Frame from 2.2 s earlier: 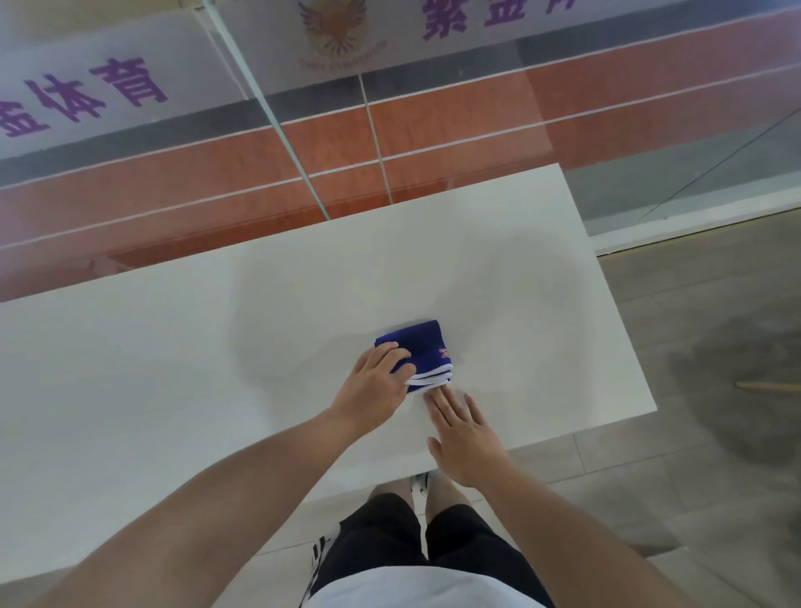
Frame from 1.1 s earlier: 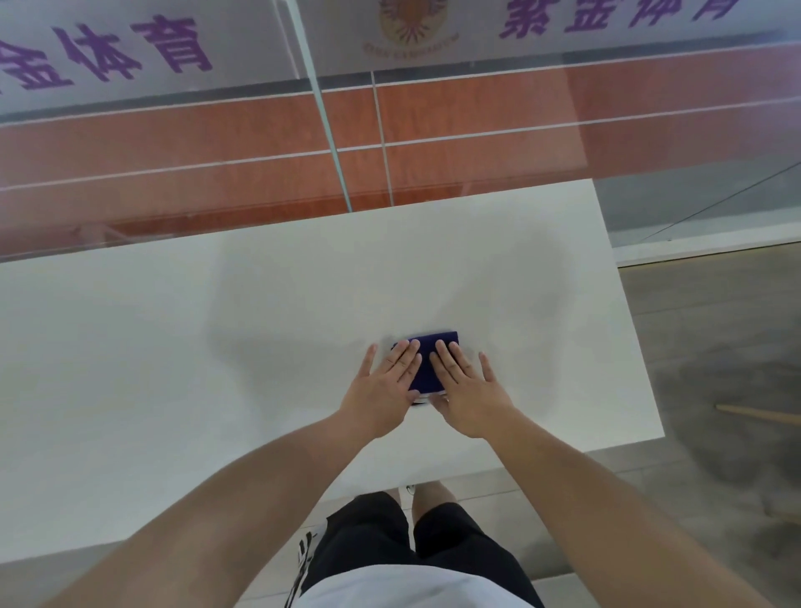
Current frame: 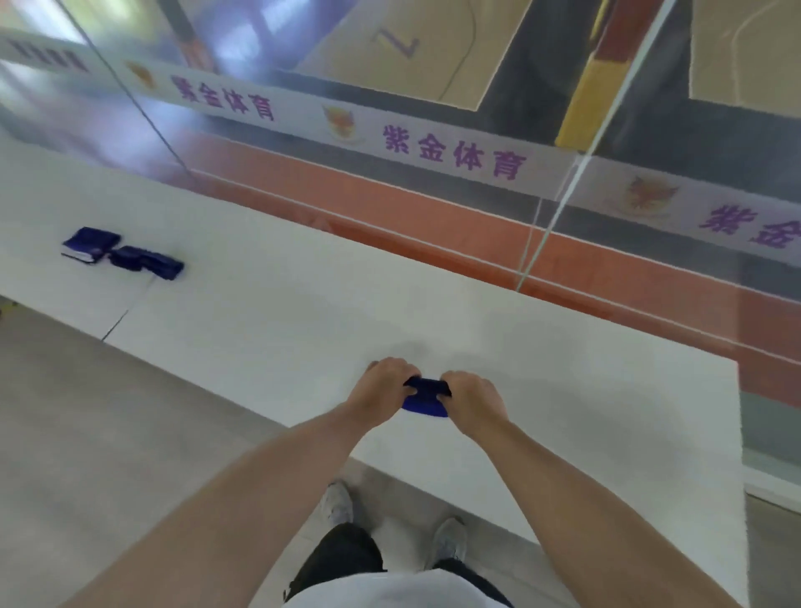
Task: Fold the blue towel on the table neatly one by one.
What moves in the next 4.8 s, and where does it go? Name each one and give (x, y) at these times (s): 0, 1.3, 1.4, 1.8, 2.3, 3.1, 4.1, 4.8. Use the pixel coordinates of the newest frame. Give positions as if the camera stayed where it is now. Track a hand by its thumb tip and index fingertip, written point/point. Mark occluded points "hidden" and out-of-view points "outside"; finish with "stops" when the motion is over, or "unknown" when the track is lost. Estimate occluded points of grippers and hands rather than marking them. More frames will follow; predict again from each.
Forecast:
blue towel with white edging: (425, 396) (52, 268) (45, 253) (29, 226) (23, 226) (65, 216) (98, 242) (19, 218)
blue towel with white edging: (91, 244) (91, 244) (91, 244) (91, 244) (92, 247) (108, 253) (118, 275) (55, 244)
left hand: (407, 386)/(413, 390) (22, 269)/(28, 257) (16, 254)/(23, 243) (4, 222)/(9, 215) (9, 214)/(19, 213) (56, 204)/(64, 206) (92, 245)/(103, 235) (5, 216)/(17, 209)
right hand: (446, 392)/(445, 393) (74, 257)/(76, 253) (65, 243)/(69, 238) (47, 219)/(50, 215) (63, 228)/(74, 228) (82, 236)/(87, 238) (102, 246)/(110, 245) (25, 217)/(33, 213)

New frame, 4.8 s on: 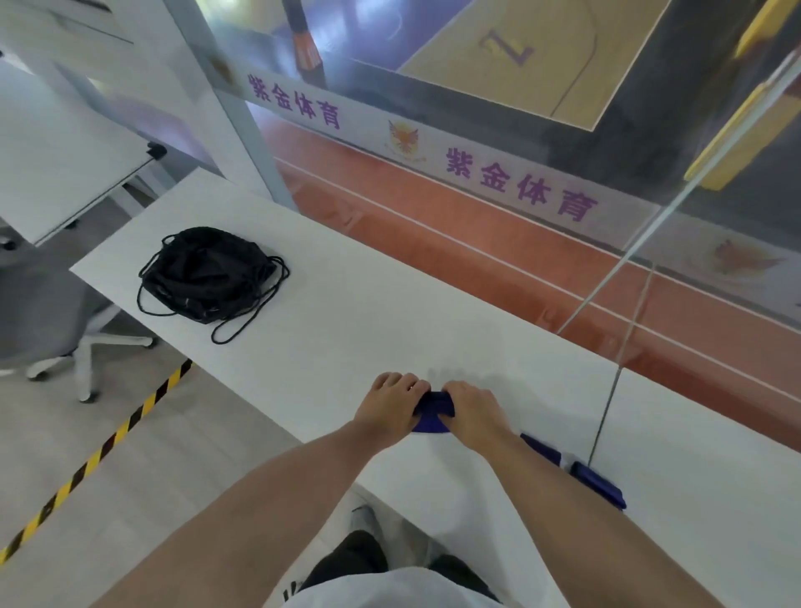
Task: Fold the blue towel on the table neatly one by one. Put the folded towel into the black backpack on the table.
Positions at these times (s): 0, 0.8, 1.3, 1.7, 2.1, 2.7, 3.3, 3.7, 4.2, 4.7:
blue towel with white edging: (432, 411) (213, 324) (201, 252) (206, 265) (217, 269) (229, 280) (224, 293) (207, 287) (205, 274) (205, 274)
blue towel with white edging: (432, 424) (208, 336) (190, 266) (191, 273) (192, 272) (204, 275) (194, 287) (170, 267) (157, 277) (142, 288)
black drawstring backpack: (208, 275) (208, 275) (208, 275) (200, 271) (187, 270) (207, 289) (231, 299) (232, 297) (238, 284) (238, 284)
left hand: (417, 408)/(423, 392) (177, 326)/(186, 308) (139, 281)/(150, 283) (150, 264)/(159, 262) (194, 268)/(208, 254) (210, 287)/(232, 264) (197, 298)/(221, 285) (205, 268)/(224, 264) (239, 282)/(254, 281) (347, 405)/(361, 396)
right hand: (442, 412)/(445, 402) (208, 324)/(216, 311) (198, 249)/(215, 244) (204, 256)/(221, 256) (218, 260)/(230, 268) (241, 275)/(248, 277) (265, 265)/(263, 271) (248, 255)/(265, 254) (264, 295)/(282, 294) (364, 459)/(385, 453)

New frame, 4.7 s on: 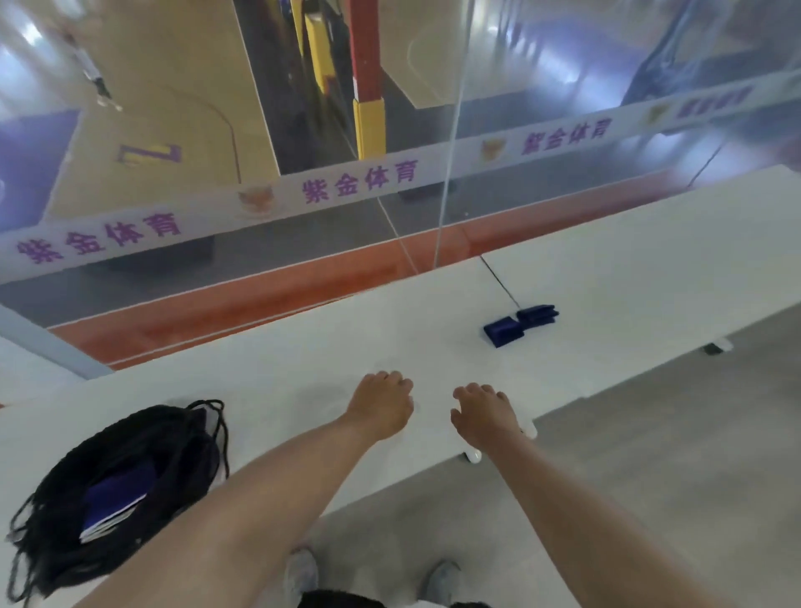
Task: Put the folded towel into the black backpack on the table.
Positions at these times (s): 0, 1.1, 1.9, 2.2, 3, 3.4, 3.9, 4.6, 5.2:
small folded dark blue towel: (503, 331) (510, 325) (506, 339) (496, 336) (503, 332) (508, 321) (548, 303) (544, 319) (536, 319)
small folded dark blue towel: (537, 316) (537, 316) (539, 320) (538, 320) (544, 316) (545, 313) (556, 314) (556, 317) (550, 317)
left hand: (409, 394)/(405, 385) (497, 319)/(495, 317) (513, 349)/(500, 336) (503, 347)/(491, 332) (519, 342)/(503, 333) (505, 317)/(502, 311) (540, 309)/(545, 300) (545, 322)/(538, 307) (545, 330)/(531, 316)
right hand: (456, 407)/(457, 395) (560, 306)/(559, 313) (549, 322)/(547, 323) (549, 323)/(547, 324) (554, 330)/(549, 323) (557, 323)/(552, 323) (572, 325)/(571, 329) (555, 320)/(554, 308) (551, 325)/(544, 309)

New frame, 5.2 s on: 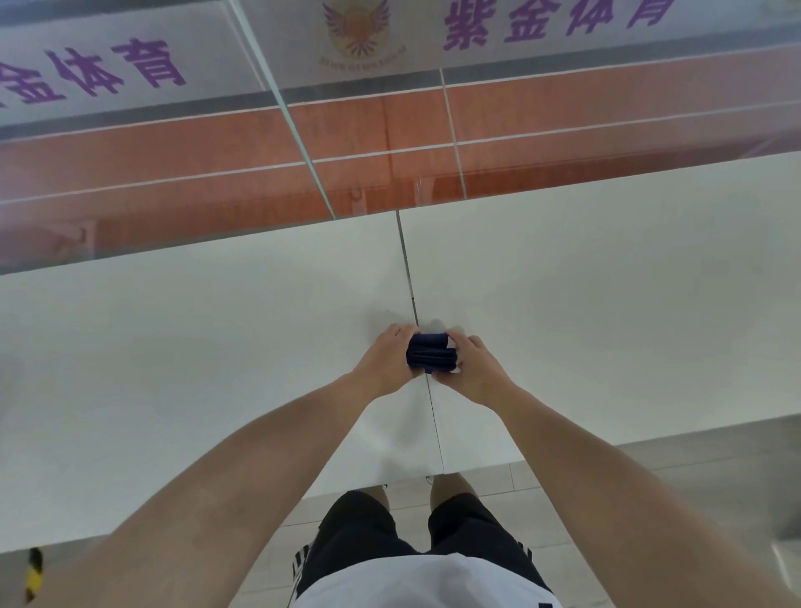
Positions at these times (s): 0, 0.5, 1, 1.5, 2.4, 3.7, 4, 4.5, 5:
small folded dark blue towel: (429, 343) (399, 355) (273, 409) (67, 523) outside outside outside outside outside
small folded dark blue towel: (432, 361) (397, 373) (274, 435) (68, 554) outside outside outside outside outside
left hand: (426, 370)/(420, 341) (381, 377)/(383, 350) (258, 444)/(250, 408) (57, 577)/outside outside outside outside outside outside
right hand: (432, 372)/(443, 334) (408, 381)/(412, 357) (291, 435)/(287, 406) (99, 545)/(92, 512) outside outside outside outside outside

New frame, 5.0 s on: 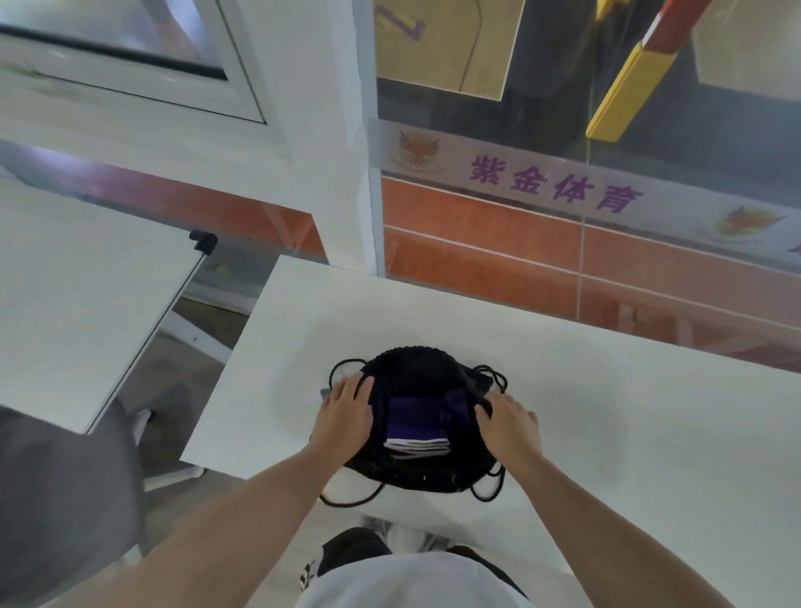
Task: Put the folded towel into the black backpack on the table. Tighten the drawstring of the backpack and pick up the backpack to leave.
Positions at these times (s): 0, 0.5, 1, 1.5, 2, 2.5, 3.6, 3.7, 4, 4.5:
black drawstring backpack: (416, 420) (418, 415) (434, 387) (442, 386) (437, 389) (428, 387) (428, 385) (430, 385) (433, 387) (426, 379)
left hand: (366, 409)/(366, 380) (362, 381)/(362, 389) (341, 346)/(343, 348) (373, 351)/(360, 356) (322, 340)/(317, 353) (263, 329)/(271, 326) (379, 347)/(384, 352) (381, 352)/(384, 358) (386, 342)/(378, 352) (321, 322)/(323, 333)
right hand: (481, 403)/(482, 408) (493, 398)/(494, 398) (549, 376)/(546, 386) (553, 367)/(546, 392) (585, 403)/(595, 422) (649, 423)/(642, 437) (510, 391)/(511, 403) (509, 389)/(517, 405) (516, 385)/(524, 408) (579, 378)/(576, 400)

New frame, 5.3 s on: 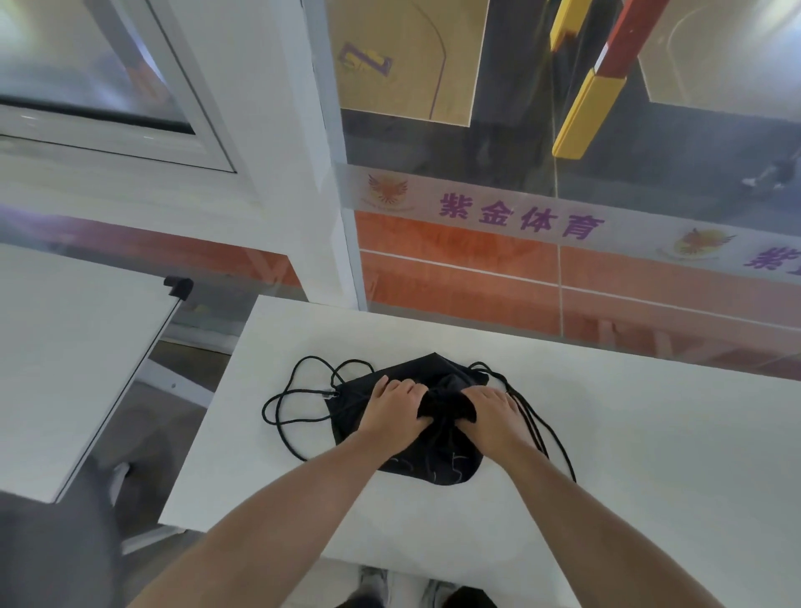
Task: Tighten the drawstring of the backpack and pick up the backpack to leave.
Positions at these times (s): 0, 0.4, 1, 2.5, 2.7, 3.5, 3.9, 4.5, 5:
black drawstring backpack: (419, 419) (432, 414) (430, 510) hidden hidden hidden hidden hidden hidden
left hand: (431, 414)/(424, 385) (415, 381)/(412, 368) (369, 466)/(361, 443) unknown
right hand: (458, 418)/(460, 394) (467, 378)/(462, 379) (444, 430)/(428, 424) unknown

